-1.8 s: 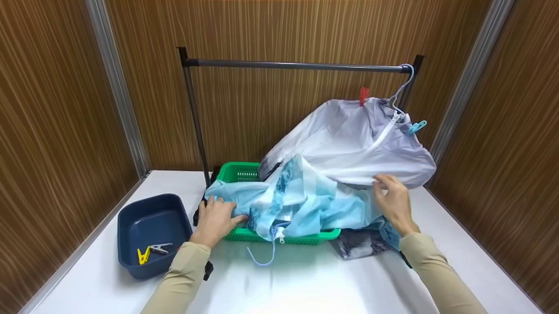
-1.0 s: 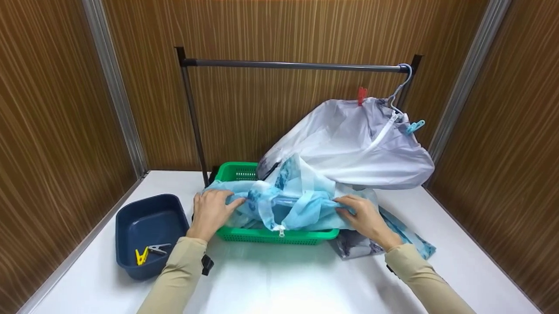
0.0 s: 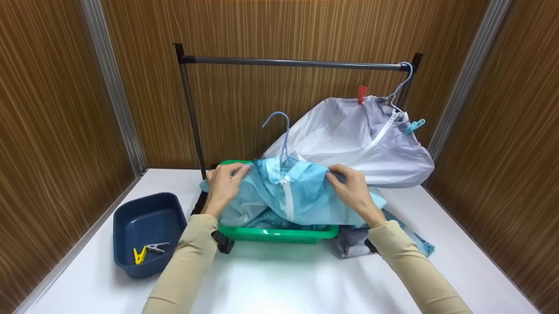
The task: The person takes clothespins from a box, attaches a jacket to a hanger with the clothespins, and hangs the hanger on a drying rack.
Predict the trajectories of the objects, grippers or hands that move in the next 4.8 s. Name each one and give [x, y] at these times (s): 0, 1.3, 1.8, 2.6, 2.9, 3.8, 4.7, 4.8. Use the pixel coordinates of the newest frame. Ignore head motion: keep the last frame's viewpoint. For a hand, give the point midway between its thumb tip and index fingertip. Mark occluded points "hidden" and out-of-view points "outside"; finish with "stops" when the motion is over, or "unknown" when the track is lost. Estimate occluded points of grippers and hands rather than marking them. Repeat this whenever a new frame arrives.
light blue jacket: [293, 194] [295, 186] [297, 181] [292, 180] stops
blue clothes hanger: [285, 150] [301, 141] [302, 133] [293, 130] [293, 130] [296, 132] [292, 137] [293, 137]
left hand: [254, 166] [251, 161] [241, 160] [231, 157] stops
right hand: [331, 169] [345, 165] [352, 155] [360, 163] [358, 163] [358, 164] [353, 167] [354, 167]

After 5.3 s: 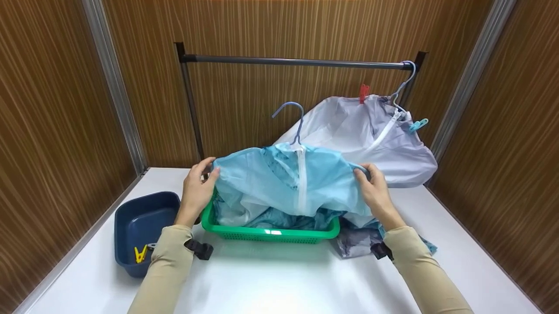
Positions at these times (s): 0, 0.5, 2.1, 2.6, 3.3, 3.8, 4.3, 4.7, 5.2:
gray clothespin: [153, 246] hidden hidden hidden hidden hidden hidden [170, 207] [170, 204]
left hand: [221, 162] [207, 176] unknown

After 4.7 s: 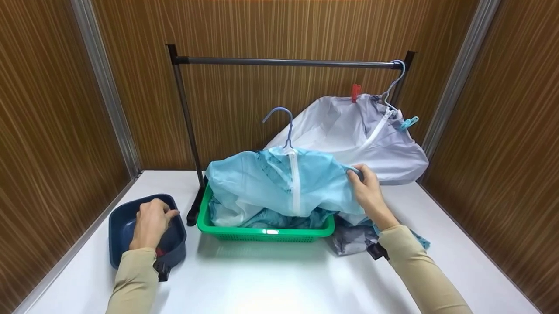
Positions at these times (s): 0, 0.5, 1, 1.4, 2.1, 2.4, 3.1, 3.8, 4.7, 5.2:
gray clothespin: [166, 210] [166, 207] [168, 197] [172, 186] [198, 175] [206, 171] [241, 165] [265, 159] [293, 155] [310, 152]
left hand: [181, 212] [171, 206] [179, 192] [183, 181] [205, 169] [213, 164] [247, 160] [269, 155] [299, 154] [314, 151]

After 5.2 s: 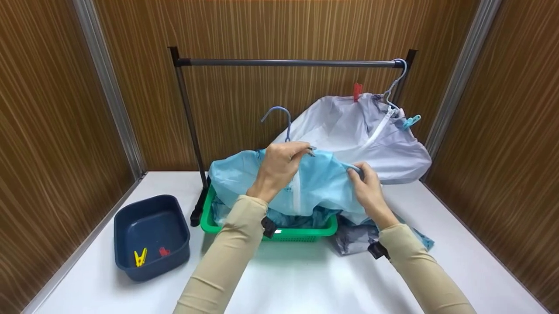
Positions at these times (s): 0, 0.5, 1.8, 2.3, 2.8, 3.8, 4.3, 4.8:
light blue jacket: [295, 187] [303, 188] [306, 193] [306, 195] [300, 189] [291, 186] stops
gray clothespin: [311, 151] [325, 152] [328, 157] stops
left hand: [315, 149] [328, 148] [331, 156] [332, 151] [313, 155] [266, 175] [249, 188] [233, 201]

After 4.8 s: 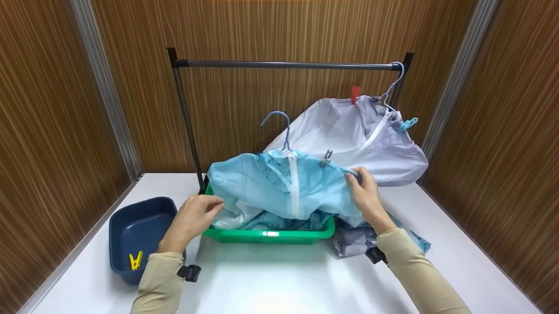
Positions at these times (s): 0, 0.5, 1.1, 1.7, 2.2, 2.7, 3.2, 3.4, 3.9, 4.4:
red clothespin: [160, 255] [160, 255] [160, 255] [160, 255] [160, 255] [160, 255] [162, 254] [162, 253] [166, 249] [155, 220]
left hand: [230, 203] [211, 207] [186, 219] [168, 243] [166, 245] [169, 243] [174, 243] [176, 243] [172, 241] [166, 221]

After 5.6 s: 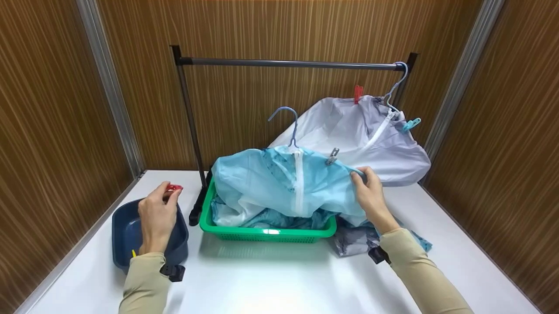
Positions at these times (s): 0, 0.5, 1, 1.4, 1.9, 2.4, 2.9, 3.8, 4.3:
red clothespin: [175, 188] [194, 181] [205, 170] [216, 167] [225, 160] [239, 155] [248, 154] [252, 152] [257, 141]
left hand: [181, 185] [199, 178] [210, 168] [224, 166] [230, 159] [243, 153] [252, 151] [256, 145] [246, 150]

